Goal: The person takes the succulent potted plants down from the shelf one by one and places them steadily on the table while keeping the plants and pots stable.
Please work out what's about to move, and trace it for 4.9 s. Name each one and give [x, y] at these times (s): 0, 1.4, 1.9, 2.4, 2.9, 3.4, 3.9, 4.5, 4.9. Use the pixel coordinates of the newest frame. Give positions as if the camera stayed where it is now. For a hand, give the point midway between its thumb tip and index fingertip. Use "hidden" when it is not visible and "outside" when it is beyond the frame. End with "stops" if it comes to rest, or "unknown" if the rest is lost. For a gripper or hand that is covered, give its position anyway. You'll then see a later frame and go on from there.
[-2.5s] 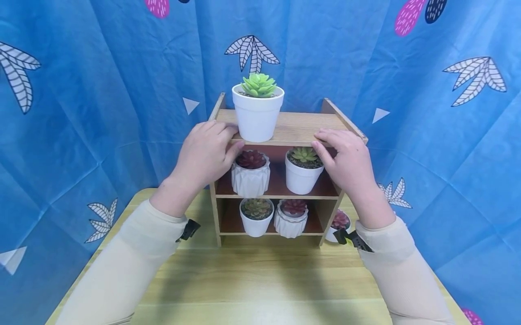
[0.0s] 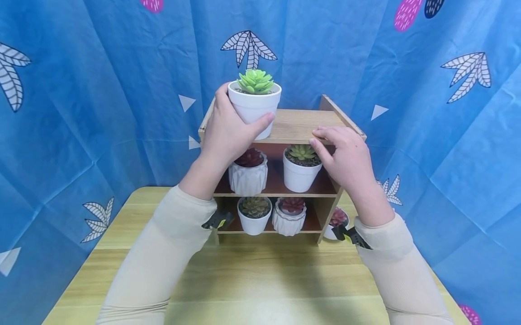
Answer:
bright green succulent in white pot: [255, 106] [230, 114] [215, 124] [212, 134] [208, 145] [204, 160] [197, 175] [189, 186] [188, 191]
left hand: [247, 97] [224, 105] [208, 115] [205, 127] [200, 139] [198, 156] [190, 173] [183, 185] [181, 192]

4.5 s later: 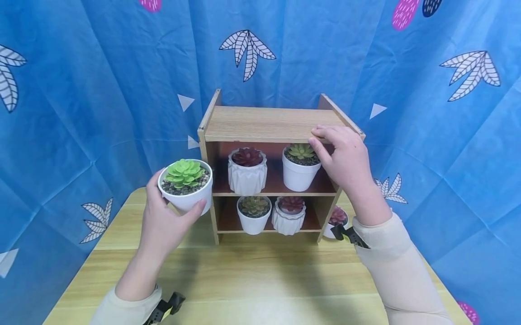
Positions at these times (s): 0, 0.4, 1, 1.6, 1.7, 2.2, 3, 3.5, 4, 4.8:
bright green succulent in white pot: [186, 187] [185, 193] [184, 198] [188, 204] [189, 204] [192, 209] [195, 214] [198, 217] stops
left hand: [180, 186] [178, 193] [178, 200] [182, 204] [183, 206] [187, 210] [190, 215] [194, 217] [193, 220] [193, 222]

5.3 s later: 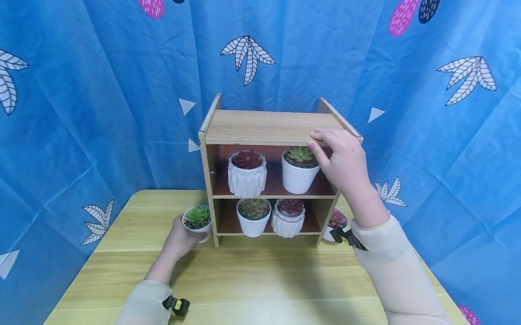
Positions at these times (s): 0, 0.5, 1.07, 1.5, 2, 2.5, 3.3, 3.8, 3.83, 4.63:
left hand: [197, 225] [189, 227] [186, 223] [188, 220] [188, 214] [191, 207] [195, 193] [198, 186] [198, 186] [199, 172]

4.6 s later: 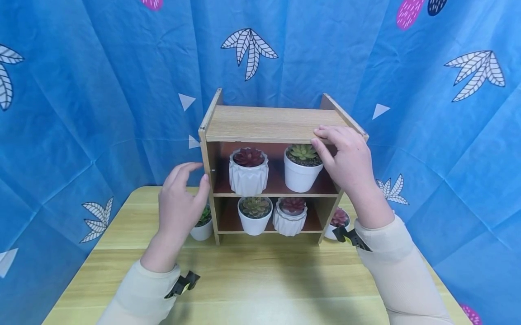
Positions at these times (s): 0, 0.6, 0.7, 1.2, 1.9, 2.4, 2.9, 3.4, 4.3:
left hand: [200, 170] [203, 162] [204, 161] [212, 156] [227, 141] [237, 131] [244, 124] stops

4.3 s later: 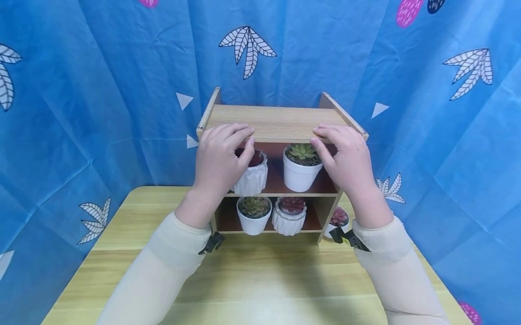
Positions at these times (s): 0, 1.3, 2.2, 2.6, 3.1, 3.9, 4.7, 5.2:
right hand: [310, 134] [321, 142] [329, 154] [327, 159] [321, 165] [314, 161] [308, 160] [307, 160]

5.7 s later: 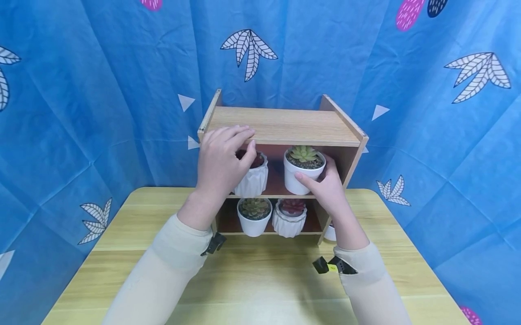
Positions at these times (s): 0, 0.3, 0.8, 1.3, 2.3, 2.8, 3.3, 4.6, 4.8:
pale yellow-green succulent in white pot: [304, 171] [305, 171] [307, 175] [313, 181] [333, 191] [341, 193] [345, 194] [368, 201] [371, 202]
right hand: [306, 162] [307, 163] [309, 167] [315, 175] [335, 185] [342, 188] [345, 189] [370, 198] [373, 198]

